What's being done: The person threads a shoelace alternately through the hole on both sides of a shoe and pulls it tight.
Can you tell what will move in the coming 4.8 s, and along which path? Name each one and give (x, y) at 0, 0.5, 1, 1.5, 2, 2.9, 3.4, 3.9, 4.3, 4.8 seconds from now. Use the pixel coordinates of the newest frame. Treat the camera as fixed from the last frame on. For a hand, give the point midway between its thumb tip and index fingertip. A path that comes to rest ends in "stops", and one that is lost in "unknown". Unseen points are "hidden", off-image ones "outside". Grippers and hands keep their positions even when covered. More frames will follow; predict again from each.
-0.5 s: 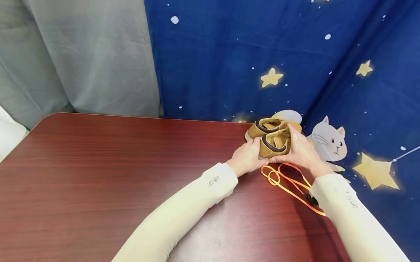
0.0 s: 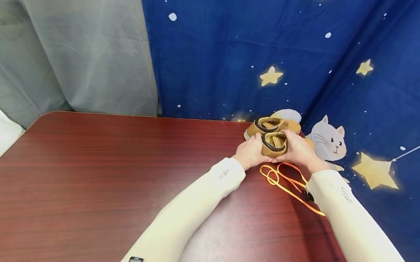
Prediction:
tan leather shoe: (282, 146) (281, 147) (278, 146) (265, 146) (240, 154) (190, 171) (185, 173) (185, 172) (185, 172) (190, 170)
left hand: (261, 150) (258, 148) (254, 146) (238, 146) (211, 153) (159, 169) (153, 173) (154, 170) (169, 163) (191, 167)
right hand: (272, 148) (272, 147) (270, 143) (254, 142) (226, 149) (180, 164) (174, 166) (191, 169) (217, 177) (260, 184)

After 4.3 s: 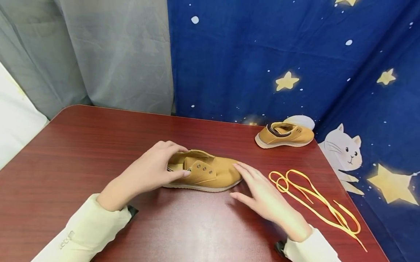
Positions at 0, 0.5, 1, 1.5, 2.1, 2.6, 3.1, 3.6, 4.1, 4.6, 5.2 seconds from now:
yellow-orange shoelace: (295, 197) (295, 197) (295, 197) (295, 197) (298, 196) (297, 194) (295, 192) (291, 189) (284, 194) (281, 195) (258, 198)
left hand: (183, 162) (204, 167) (205, 171) stops
right hand: (228, 179) (272, 189) (302, 193) (337, 214) (349, 227) (342, 223) (327, 218) (310, 209) (314, 196) (299, 178) (251, 172)

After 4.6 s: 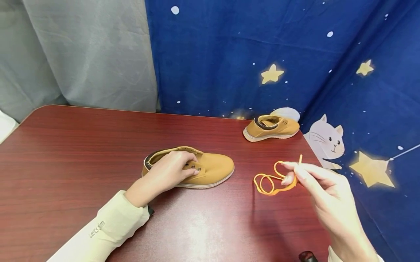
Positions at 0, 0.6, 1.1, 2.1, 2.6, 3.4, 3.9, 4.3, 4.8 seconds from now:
yellow-orange shoelace: (268, 193) (246, 194) (233, 200) (226, 208) (225, 209) (225, 209) (225, 208) (227, 205) (228, 203)
right hand: (287, 170) (239, 168) (211, 174) (193, 181) (191, 181) (191, 180) (192, 179) (201, 175) (201, 170)

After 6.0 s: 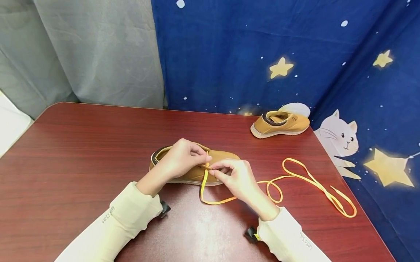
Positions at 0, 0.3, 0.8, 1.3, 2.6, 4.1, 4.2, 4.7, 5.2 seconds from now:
yellow-orange shoelace: (232, 199) (231, 199) (226, 197) (219, 189) (204, 169) (216, 184) stops
left hand: (206, 161) (205, 166) (204, 154) (204, 143) (174, 92) (208, 144) (208, 146) (206, 159) (199, 163)
right hand: (206, 171) (206, 171) (206, 172) (205, 172) (206, 174) (205, 149) (205, 150) (204, 147) (204, 147)

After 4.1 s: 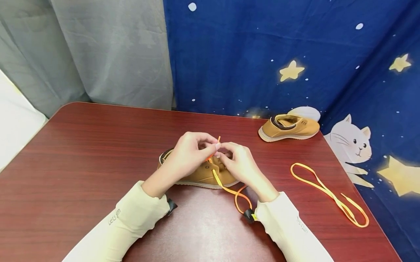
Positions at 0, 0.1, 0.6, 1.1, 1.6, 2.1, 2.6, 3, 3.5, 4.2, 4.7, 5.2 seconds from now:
yellow-orange shoelace: (224, 188) (224, 188) (225, 185) (225, 185) (224, 185) (224, 185) (222, 185) (222, 185) (221, 184) (219, 181) stops
left hand: (216, 147) (216, 149) (214, 162) (207, 166) (206, 163) (206, 161) (206, 161) (206, 161) (202, 147) stops
right hand: (213, 151) (213, 152) (212, 149) (211, 149) (211, 151) (210, 153) (210, 152) (210, 152) (210, 147) (210, 141) stops

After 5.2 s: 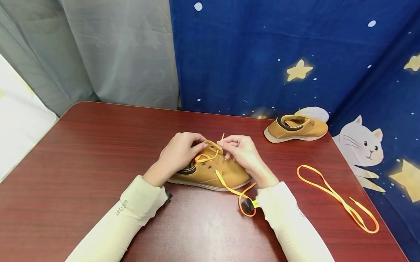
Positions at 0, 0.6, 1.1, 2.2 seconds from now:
yellow-orange shoelace: (222, 181) (221, 180) (221, 178) (217, 172)
right hand: (215, 144) (220, 134) (228, 117) (240, 88)

